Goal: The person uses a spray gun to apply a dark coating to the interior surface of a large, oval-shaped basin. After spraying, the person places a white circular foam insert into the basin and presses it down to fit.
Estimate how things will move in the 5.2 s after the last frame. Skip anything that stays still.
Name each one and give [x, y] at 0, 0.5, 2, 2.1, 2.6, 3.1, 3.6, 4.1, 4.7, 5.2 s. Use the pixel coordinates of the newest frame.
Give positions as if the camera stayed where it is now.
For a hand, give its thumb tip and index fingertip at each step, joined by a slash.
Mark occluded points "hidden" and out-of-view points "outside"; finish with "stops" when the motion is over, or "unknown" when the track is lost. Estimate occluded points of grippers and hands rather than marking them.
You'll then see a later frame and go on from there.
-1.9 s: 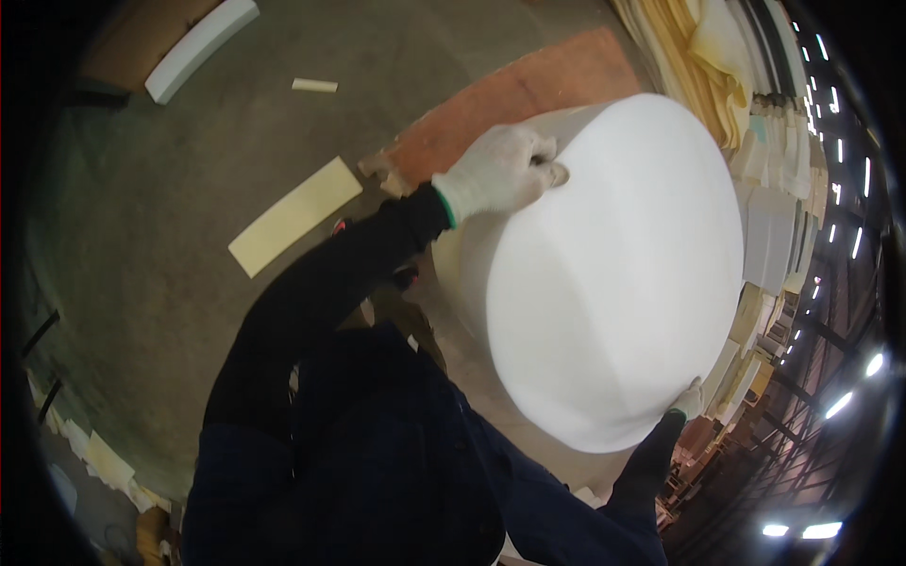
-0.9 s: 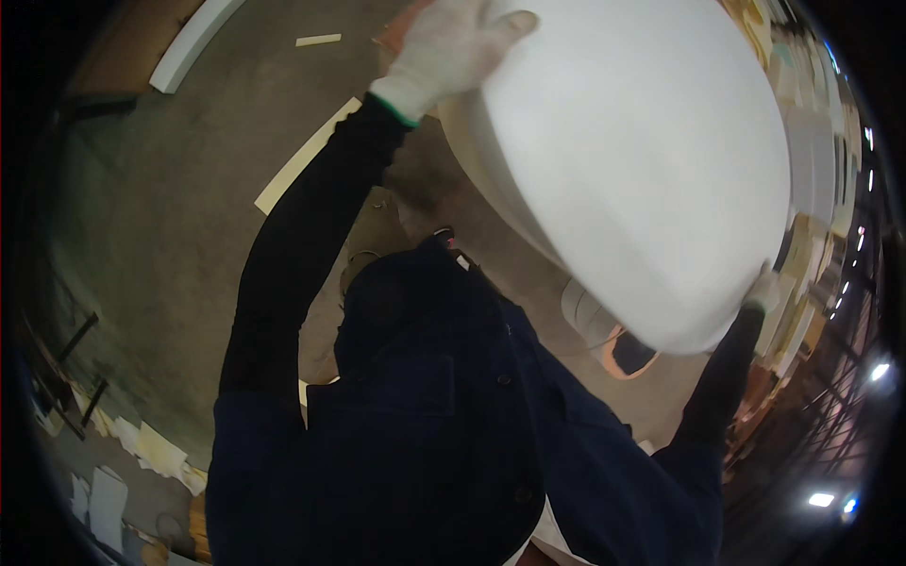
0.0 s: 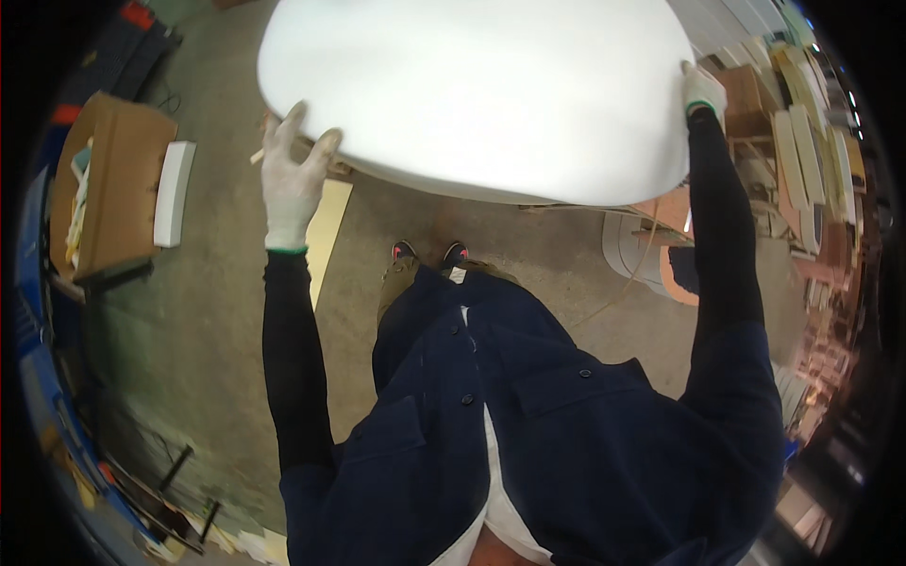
white round foam pad: [478, 82] [521, 59] [483, 65] [484, 68] [484, 69] [477, 71] [491, 59] [492, 61] [495, 73] [495, 73]
left hand: [337, 135]/[304, 106] [653, 4]/outside [654, 9]/outside [656, 12]/outside [656, 17]/[634, 3] [654, 18]/[632, 5] [656, 18]/[634, 10] [653, 25]/[635, 20] [706, 54]/[691, 24] [433, 239]/[408, 224]
right hand: [686, 61]/[694, 70] [682, 67]/[680, 75] [625, 190]/[612, 214] [625, 193]/[612, 214] [626, 204]/[619, 204] [625, 198]/[608, 214] [676, 130]/[679, 131] [673, 130]/[675, 128] [693, 163]/[699, 160] [601, 217]/[613, 194]

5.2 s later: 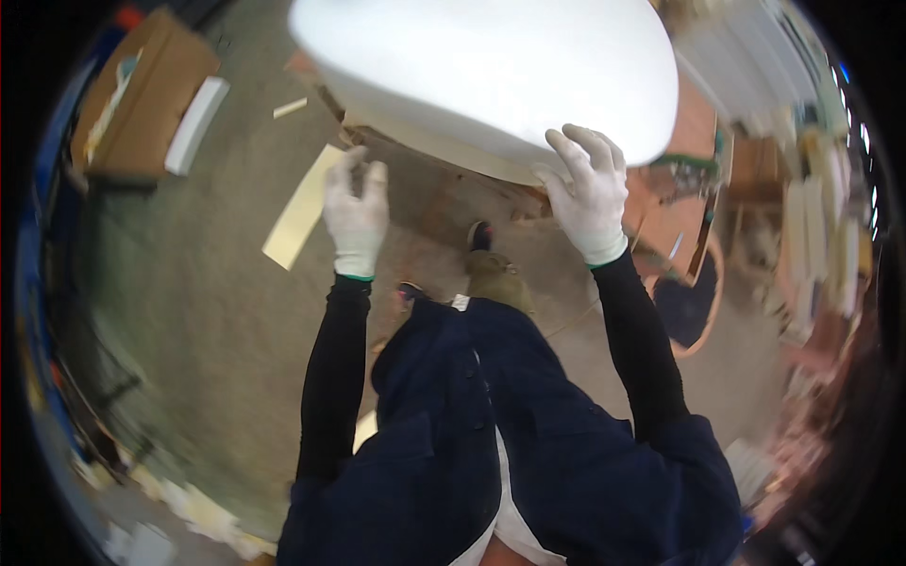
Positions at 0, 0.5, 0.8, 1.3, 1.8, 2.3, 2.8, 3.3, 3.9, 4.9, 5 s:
white round foam pad: [495, 64] [500, 23] [490, 23] [476, 21] [465, 21] [466, 22] [444, 23] [443, 27] [439, 29] [429, 47] [426, 46]
left hand: [383, 163]/[365, 147] [467, 171]/[424, 144] [484, 162]/[441, 139] [488, 160]/[443, 139] [447, 136]/[408, 124] [440, 129]/[405, 114] [427, 87]/[376, 89] [433, 64]/[385, 85] unknown
right hand: [549, 168]/[559, 137] [467, 103]/[465, 81] [459, 101]/[442, 73] [447, 95]/[400, 79] [444, 96]/[421, 66] [449, 78]/[454, 70] [459, 76]/[459, 72] [448, 79]/[426, 42] [451, 96]/[419, 51] [361, 59]/[332, 56] [365, 54]/[335, 54]

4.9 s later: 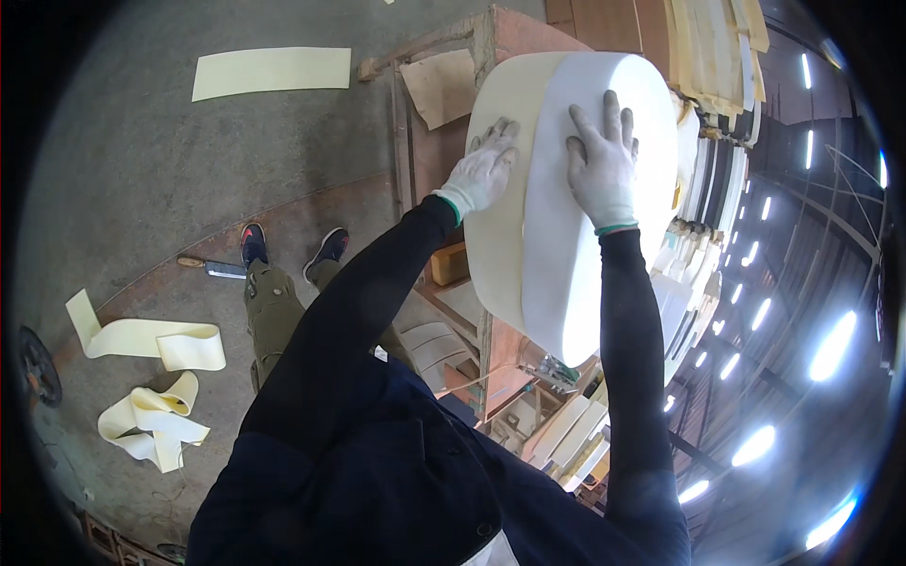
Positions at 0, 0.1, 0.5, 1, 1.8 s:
white round foam pad: [597, 201] [598, 197] [601, 191] [624, 162] [634, 123]
left hand: [511, 153]/[514, 126] [511, 157]/[514, 128] [507, 166]/[514, 129] [505, 92]/[511, 76] [562, 61]/[571, 66]
right hand: [578, 144]/[576, 110] [583, 146]/[579, 113] [581, 151]/[575, 118] [596, 103]/[633, 100] [620, 70]/[634, 98]

